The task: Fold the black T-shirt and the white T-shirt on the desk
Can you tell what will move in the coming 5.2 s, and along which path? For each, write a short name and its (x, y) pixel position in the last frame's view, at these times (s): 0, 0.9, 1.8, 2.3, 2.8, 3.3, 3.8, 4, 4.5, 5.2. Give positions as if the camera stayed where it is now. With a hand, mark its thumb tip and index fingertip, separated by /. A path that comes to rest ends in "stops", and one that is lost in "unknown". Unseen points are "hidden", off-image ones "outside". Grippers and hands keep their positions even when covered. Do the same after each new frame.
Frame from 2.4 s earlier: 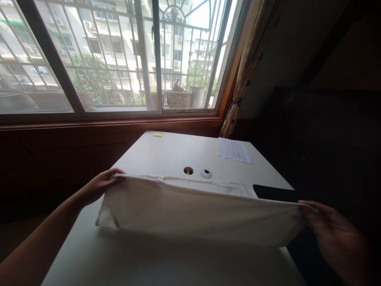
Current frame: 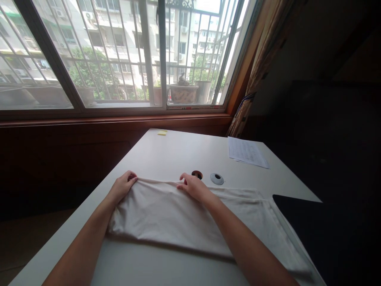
white T-shirt: (193, 221) (209, 220) (207, 216) (202, 256) (205, 259) (197, 250) (196, 249) (196, 250) (192, 238) (196, 244)
left hand: (138, 178)/(136, 179) (159, 184)/(156, 186) (161, 186)/(155, 185) (145, 202)/(138, 205) (142, 196)/(138, 199) (145, 193)/(140, 197) (195, 226)/(201, 208) (202, 230)/(205, 208) (205, 273)/(220, 247) (164, 226)/(171, 207)
right hand: (179, 187)/(180, 181) (266, 200)/(268, 204) (257, 195)/(256, 190) (282, 232)/(273, 222) (311, 232)/(302, 219) (274, 220)/(269, 210) (275, 222)/(270, 210) (247, 234)/(241, 216) (248, 235)/(242, 214) (235, 279)/(227, 243)

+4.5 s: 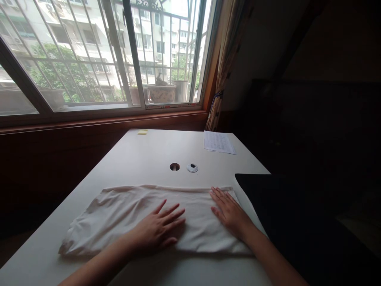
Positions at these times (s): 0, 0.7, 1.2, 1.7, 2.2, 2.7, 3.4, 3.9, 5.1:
left hand: (175, 240)/(186, 218) (142, 214)/(148, 197) (119, 199)/(123, 186) (156, 202)/(159, 188) (125, 190)/(128, 179) (112, 185)/(115, 178) (110, 189)/(108, 189) (107, 184)/(107, 181) (119, 188)/(120, 179)
right hand: (213, 207)/(209, 193) (201, 241)/(196, 216) (225, 241)/(220, 216) (186, 206)/(188, 189) (213, 192)/(216, 181) (217, 190)/(219, 181) (219, 189)/(219, 180) stops

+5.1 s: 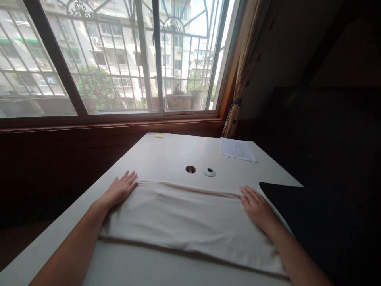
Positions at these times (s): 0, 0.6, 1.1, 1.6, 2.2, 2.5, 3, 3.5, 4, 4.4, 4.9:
left hand: (136, 183)/(138, 175) (117, 180)/(119, 174) (150, 195)/(155, 183) (152, 198)/(157, 185) (147, 192)/(150, 180) (184, 214)/(189, 196) (199, 207)/(200, 191) (198, 232)/(204, 212) (225, 269)/(230, 240) (254, 277)/(250, 237) (153, 196)/(156, 186)
right hand: (243, 197)/(241, 189) (251, 200)/(252, 190) (254, 206)/(262, 199) (256, 202)/(257, 189) (254, 205)/(255, 191) (255, 205)/(254, 191) (256, 205)/(254, 192) (254, 203)/(258, 193) (256, 202)/(253, 192) (259, 201)/(251, 198) (270, 206)/(262, 198)

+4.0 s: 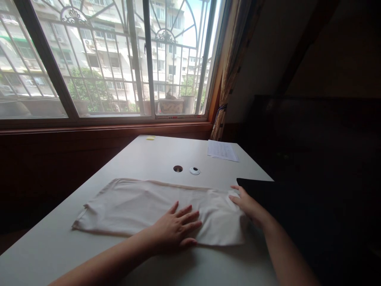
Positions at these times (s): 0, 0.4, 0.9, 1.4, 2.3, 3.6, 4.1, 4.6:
white T-shirt: (167, 209) (168, 210) (174, 212) (160, 209) (141, 217) (187, 222) (179, 218) (176, 218)
left hand: (198, 247)/(204, 224) (220, 251)/(220, 221) (141, 193)/(144, 184) (110, 186)/(113, 177) (113, 193)/(118, 182) (168, 207)/(170, 197) (160, 179)/(161, 173) (143, 199)/(145, 193)
right hand: (231, 194)/(230, 187) (232, 193)/(227, 191) (242, 197)/(237, 191) (212, 174)/(209, 165) (177, 215)/(173, 193) (201, 263)/(198, 269) (199, 238)/(193, 236) (164, 269)/(157, 276)

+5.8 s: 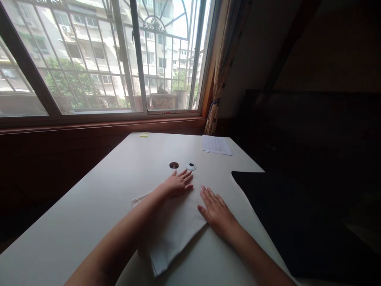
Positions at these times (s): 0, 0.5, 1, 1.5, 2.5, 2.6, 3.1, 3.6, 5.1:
white T-shirt: (176, 221) (175, 217) (170, 211) (171, 209) (158, 202) (156, 202) (155, 200) (154, 201) (152, 203)
left hand: (194, 187)/(195, 177) (184, 180)/(188, 171) (172, 173)/(174, 164) (183, 186)/(186, 176) (164, 177)/(163, 169) (160, 176)/(158, 168) (138, 210)/(145, 200) (120, 246)/(131, 232) (115, 234)/(119, 234)

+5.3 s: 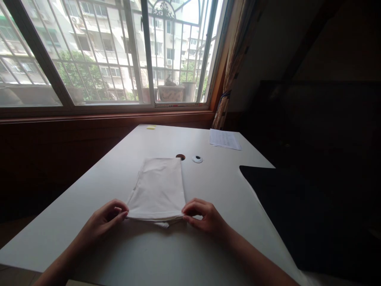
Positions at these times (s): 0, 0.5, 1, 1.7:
left hand: (128, 212)/(127, 213) (124, 209)/(124, 211) (132, 208)/(132, 204) (125, 200)/(126, 197)
right hand: (186, 218)/(184, 216) (189, 215)/(185, 212) (181, 211)/(180, 209) (186, 199)/(184, 198)

